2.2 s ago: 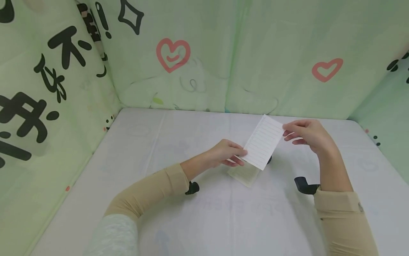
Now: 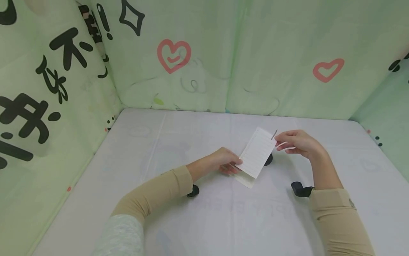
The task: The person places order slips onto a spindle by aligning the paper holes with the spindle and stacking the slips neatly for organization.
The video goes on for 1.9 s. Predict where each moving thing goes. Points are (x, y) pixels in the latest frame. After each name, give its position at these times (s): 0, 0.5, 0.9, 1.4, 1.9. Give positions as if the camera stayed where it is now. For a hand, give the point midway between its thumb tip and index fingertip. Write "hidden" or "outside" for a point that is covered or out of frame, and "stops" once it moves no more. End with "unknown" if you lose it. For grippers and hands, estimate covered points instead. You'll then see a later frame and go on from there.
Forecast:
white lined order slip: (256, 152) (253, 159) (251, 163) (250, 165) hidden
left hand: (246, 163) (242, 168) (240, 171) (240, 173) unknown
right hand: (278, 140) (274, 149) (272, 152) (270, 154) unknown

